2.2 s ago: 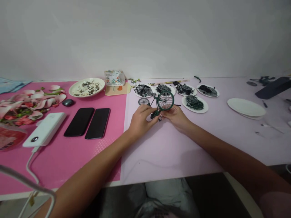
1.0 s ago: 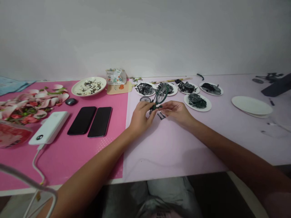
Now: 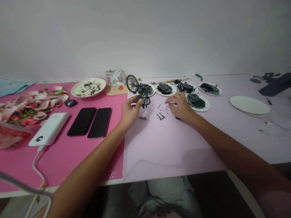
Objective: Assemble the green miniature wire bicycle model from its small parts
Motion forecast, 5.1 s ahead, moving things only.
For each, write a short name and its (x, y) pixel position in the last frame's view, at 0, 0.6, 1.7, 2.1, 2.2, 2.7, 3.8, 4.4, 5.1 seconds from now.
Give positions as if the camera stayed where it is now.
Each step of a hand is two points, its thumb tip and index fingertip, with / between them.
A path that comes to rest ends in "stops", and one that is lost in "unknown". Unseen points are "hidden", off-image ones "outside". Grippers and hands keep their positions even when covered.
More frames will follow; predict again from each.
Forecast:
green miniature bicycle model: (140, 93) (138, 94) (139, 95) (141, 96) (142, 97) (152, 101) (154, 103) (154, 104) (149, 100)
left hand: (145, 98)/(143, 97) (142, 99)/(141, 97) (144, 100)/(142, 98) (145, 101)/(144, 99) (146, 102)/(145, 99) (158, 109)/(156, 105) (158, 111)/(159, 108) (159, 111)/(160, 110) (153, 106)/(152, 104)
right hand: (169, 104)/(164, 105) (159, 114)/(155, 114) (145, 129)/(144, 129) (147, 127)/(148, 128) (148, 126)/(148, 128) (160, 108)/(159, 110) (158, 110)/(156, 110) (158, 111)/(156, 111) (171, 101)/(175, 105)

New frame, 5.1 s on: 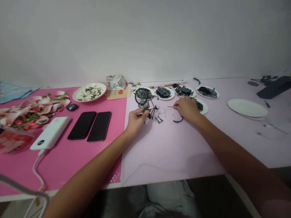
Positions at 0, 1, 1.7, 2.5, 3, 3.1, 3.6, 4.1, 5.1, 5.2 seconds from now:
small black screwdriver: (173, 107) (158, 110) (157, 111) (162, 113) stops
right hand: (170, 105)/(174, 109) (160, 112)/(156, 111) (159, 114)/(156, 113) (159, 115)/(159, 113) (159, 113)/(164, 117) (160, 112)/(164, 117) (159, 113)/(163, 116) (159, 116)/(161, 114) (159, 113)/(164, 116) (159, 112)/(166, 118)

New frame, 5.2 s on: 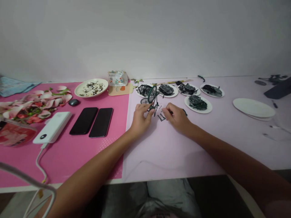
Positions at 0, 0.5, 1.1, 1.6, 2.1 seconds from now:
small black screwdriver: (166, 111) (173, 106) (178, 100) stops
left hand: (154, 109)/(155, 103) (155, 107)/(155, 105) (156, 110)/(156, 104) (159, 112)/(160, 107) (156, 114)/(159, 107)
right hand: (162, 110)/(168, 115) (169, 105)/(169, 111) (165, 108)/(173, 107) (163, 105)/(175, 106) (164, 106)/(175, 106)

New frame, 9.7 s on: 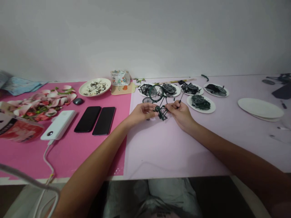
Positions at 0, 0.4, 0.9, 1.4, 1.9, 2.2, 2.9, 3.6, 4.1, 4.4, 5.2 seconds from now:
left hand: (160, 116)/(157, 108) (159, 115)/(157, 107) (158, 115)/(156, 106) (162, 111)/(159, 116) (163, 111)/(159, 113) (162, 111)/(158, 113) (155, 102)/(157, 102) (153, 102)/(157, 103) (157, 108)/(158, 103) (157, 108)/(158, 103) (157, 106)/(160, 106)

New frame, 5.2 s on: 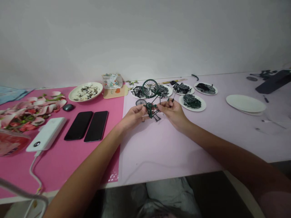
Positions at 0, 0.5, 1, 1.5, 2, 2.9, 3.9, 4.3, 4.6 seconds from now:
left hand: (149, 108)/(152, 108) (151, 112)/(153, 109) (150, 112)/(153, 109) (151, 112)/(154, 109) (153, 113)/(154, 108) (147, 107)/(151, 111) (153, 115)/(152, 107) stops

